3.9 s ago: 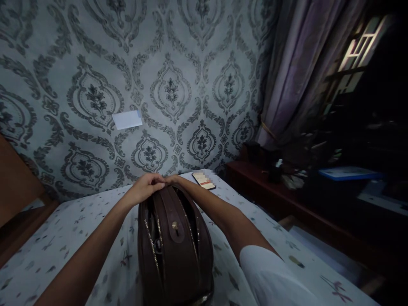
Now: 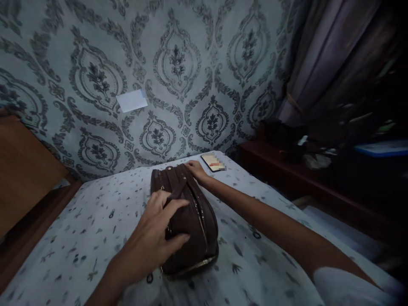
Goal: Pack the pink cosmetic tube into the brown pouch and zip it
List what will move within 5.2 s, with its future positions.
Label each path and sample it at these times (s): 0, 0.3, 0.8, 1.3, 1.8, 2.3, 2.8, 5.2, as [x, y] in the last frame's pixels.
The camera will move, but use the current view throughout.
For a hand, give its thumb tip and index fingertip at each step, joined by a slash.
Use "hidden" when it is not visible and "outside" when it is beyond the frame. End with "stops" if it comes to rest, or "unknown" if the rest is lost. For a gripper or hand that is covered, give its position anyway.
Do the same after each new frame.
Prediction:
brown leather zip pouch: [186, 221] [185, 226] [182, 223] [183, 220] [182, 231] [183, 225] [184, 229] [188, 217]
left hand: [184, 228]/[191, 204] [183, 244]/[186, 209] [184, 266]/[193, 246] [193, 269]/[193, 251] [182, 262]/[194, 247] [187, 274]/[196, 254] [175, 246]/[184, 232] [184, 201]/[186, 207]

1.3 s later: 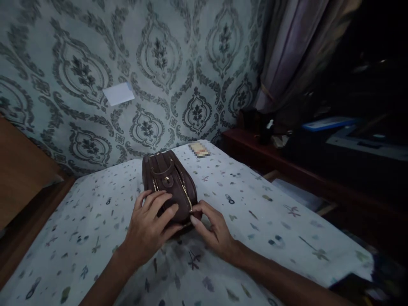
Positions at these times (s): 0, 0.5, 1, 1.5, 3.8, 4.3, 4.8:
left hand: [178, 218]/[178, 207] [169, 212]/[177, 201] [174, 222]/[179, 207] [163, 202]/[169, 191] [170, 172]/[171, 176] [173, 180]/[174, 185] [175, 190]/[179, 195]
right hand: [192, 215]/[191, 216] [187, 208]/[189, 214] stops

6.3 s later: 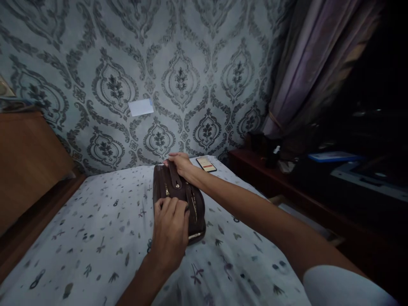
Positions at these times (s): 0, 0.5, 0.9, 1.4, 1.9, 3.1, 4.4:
left hand: [183, 210]/[189, 213] [185, 213]/[190, 216] [187, 209]/[190, 212] [193, 211]/[196, 220] [197, 223]/[199, 233] [200, 222]/[202, 236] [187, 231]/[190, 229]

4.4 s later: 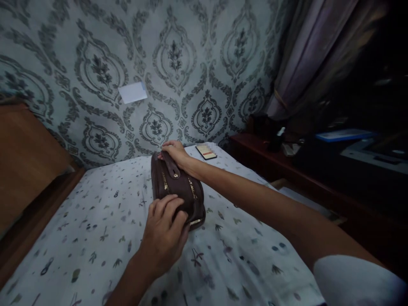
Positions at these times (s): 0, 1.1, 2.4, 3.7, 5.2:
left hand: [185, 219]/[187, 218] [158, 209]/[169, 212] [162, 214]/[173, 206] [166, 221]/[174, 214] [196, 230]/[203, 228]
right hand: [162, 148]/[163, 144] [162, 151]/[158, 145] [161, 153]/[155, 149] [160, 154]/[154, 149] [159, 155]/[153, 151]

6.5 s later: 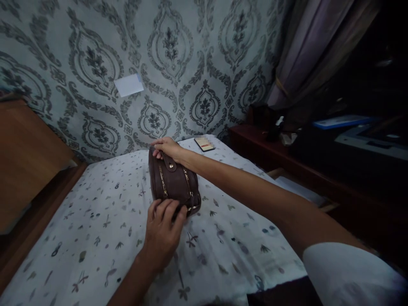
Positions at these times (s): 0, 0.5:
left hand: [179, 215]/[186, 208] [161, 207]/[169, 202]

